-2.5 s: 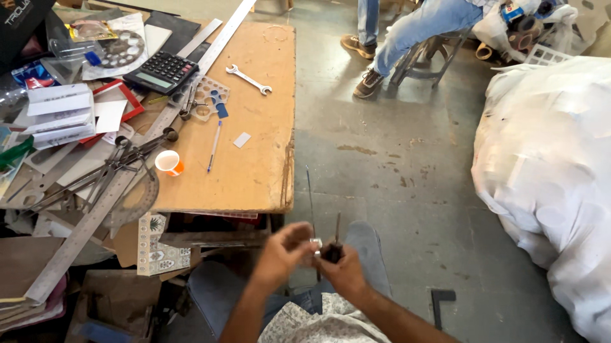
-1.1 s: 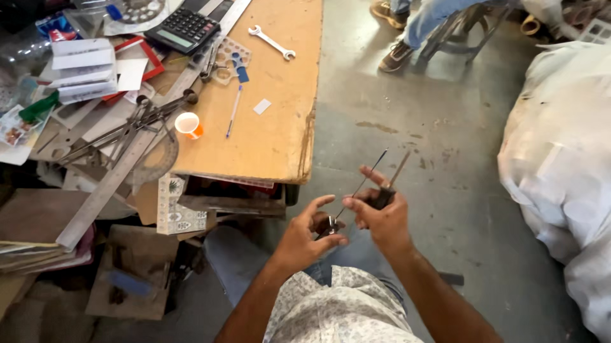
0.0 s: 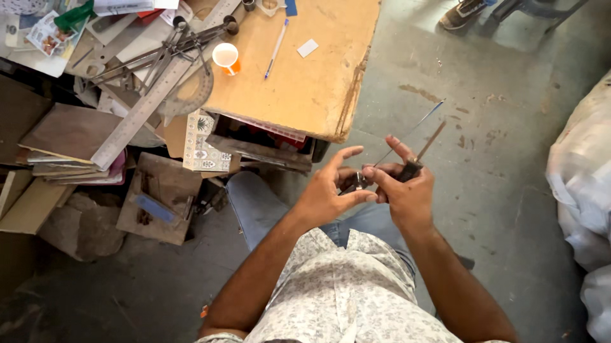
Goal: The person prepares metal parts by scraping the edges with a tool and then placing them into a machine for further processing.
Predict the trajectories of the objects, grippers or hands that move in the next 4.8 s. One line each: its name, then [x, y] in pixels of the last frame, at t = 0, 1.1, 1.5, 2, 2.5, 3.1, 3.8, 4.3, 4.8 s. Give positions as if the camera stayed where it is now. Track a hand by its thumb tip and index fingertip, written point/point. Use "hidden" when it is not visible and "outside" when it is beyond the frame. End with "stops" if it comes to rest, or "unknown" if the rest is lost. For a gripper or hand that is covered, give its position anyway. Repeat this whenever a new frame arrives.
small file with dark handle: [418, 159] [463, 99] [383, 125] [336, 156] [280, 218] [249, 232] [232, 239] [210, 209] [210, 208]
small metal hand vise with thin rod: [360, 179] [317, 173] [218, 235] [140, 304] outside hidden hidden [181, 222] [187, 224]
left hand: [373, 201]/[361, 148] [333, 186]/[318, 149] [233, 232]/[215, 225] outside outside outside [104, 242]/[103, 253] [180, 225]/[184, 224] [189, 223]/[190, 223]
right hand: [371, 169]/[389, 140] [420, 103]/[421, 91] [357, 138]/[356, 143] [314, 173]/[317, 171] [268, 233]/[266, 226] [189, 313]/[205, 301] [219, 248]/[233, 253] [204, 220]/[210, 215] [203, 219]/[205, 214]

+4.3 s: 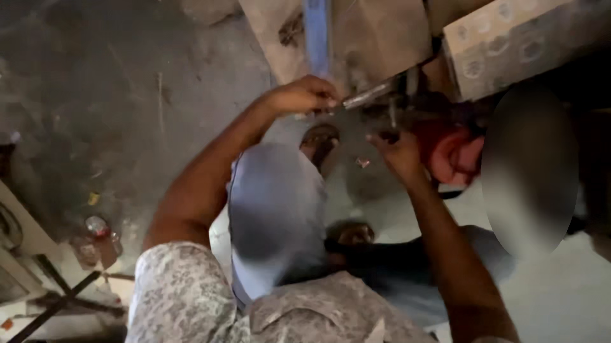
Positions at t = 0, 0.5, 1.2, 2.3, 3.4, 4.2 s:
small file with dark handle: [392, 131] [392, 128] [379, 123] [321, 154] stops
right hand: [369, 138]/[378, 133] [365, 130]/[371, 124] [360, 121]/[365, 113] [318, 152]/[318, 135] [320, 153]/[319, 133] [321, 154]/[323, 134]

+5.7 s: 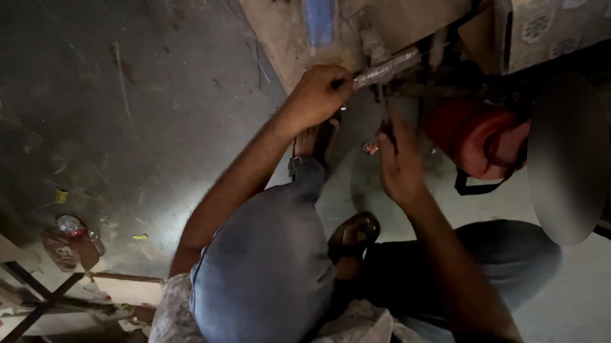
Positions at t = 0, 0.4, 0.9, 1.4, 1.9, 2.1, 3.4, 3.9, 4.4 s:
small file with dark handle: [389, 124] [378, 128] [368, 123] [372, 124] [364, 123] [381, 137] [376, 121] [370, 109] [370, 118]
right hand: [383, 135]/[392, 107] [375, 137]/[377, 112] [370, 133]/[369, 113] [372, 130]/[373, 111] [365, 134]/[364, 112] [382, 149]/[382, 129] [376, 131]/[376, 125] [369, 122]/[365, 117] [369, 128]/[368, 125]

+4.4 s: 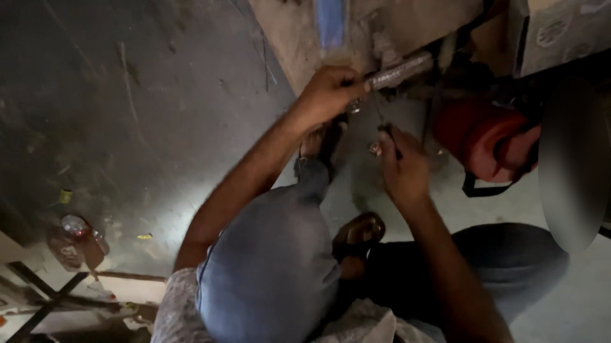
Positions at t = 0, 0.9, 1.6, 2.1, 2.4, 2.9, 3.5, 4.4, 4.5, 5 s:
small file with dark handle: [383, 126] [392, 128] [390, 126] [383, 106] [380, 102] [404, 108] [400, 127] [393, 119] [384, 106] [406, 106]
right hand: [382, 135]/[381, 133] [397, 137]/[391, 138] [388, 137]/[393, 134] [381, 115]/[388, 112] [379, 115]/[386, 120] [405, 113]/[413, 110] [400, 138]/[403, 139] [389, 130]/[398, 130] [382, 121]/[391, 126] [407, 112]/[411, 119]

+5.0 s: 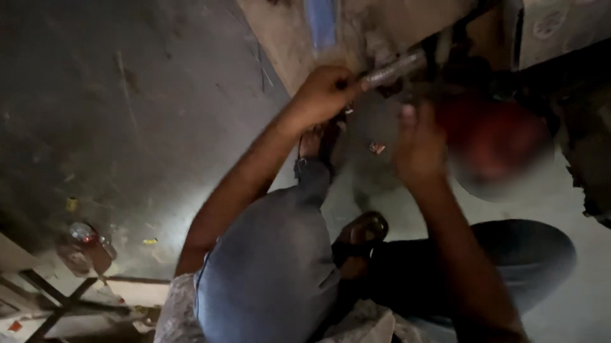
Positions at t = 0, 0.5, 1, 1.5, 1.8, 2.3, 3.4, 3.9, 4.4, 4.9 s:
small file with dark handle: [405, 102] [398, 123] [406, 117] [404, 121] [388, 103] [394, 116] [386, 102] [413, 120] [392, 108] [381, 93]
right hand: [406, 108]/[410, 115] [399, 133]/[402, 136] [405, 129]/[409, 134] [402, 128]/[409, 131] [387, 113]/[397, 122] [389, 126]/[398, 125] [382, 113]/[394, 112] [413, 128]/[416, 102] [394, 127]/[393, 102] [388, 113]/[387, 87]

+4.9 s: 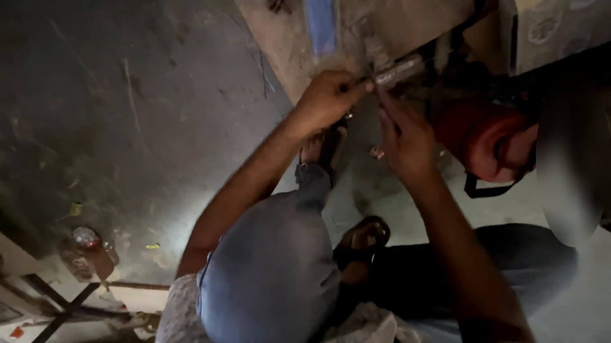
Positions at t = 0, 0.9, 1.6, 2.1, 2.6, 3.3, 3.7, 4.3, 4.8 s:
small file with dark handle: [376, 95] [400, 120] [380, 94] [420, 87] [401, 117] [395, 119] [418, 96] [397, 108] [389, 91]
left hand: [370, 81]/[357, 93] [375, 86]/[346, 103] [375, 81]/[354, 95] [373, 78]/[349, 102] [377, 83]/[348, 107] [376, 82]/[345, 109] [376, 80]/[349, 107] [379, 82]/[346, 107] [380, 80]/[348, 112]
right hand: [384, 115]/[383, 89] [403, 135]/[402, 110] [389, 116]/[386, 84] [420, 101]/[423, 72] [405, 131]/[402, 106] [399, 127]/[394, 99] [418, 104]/[430, 75] [401, 123]/[400, 96] [395, 107]/[392, 77]

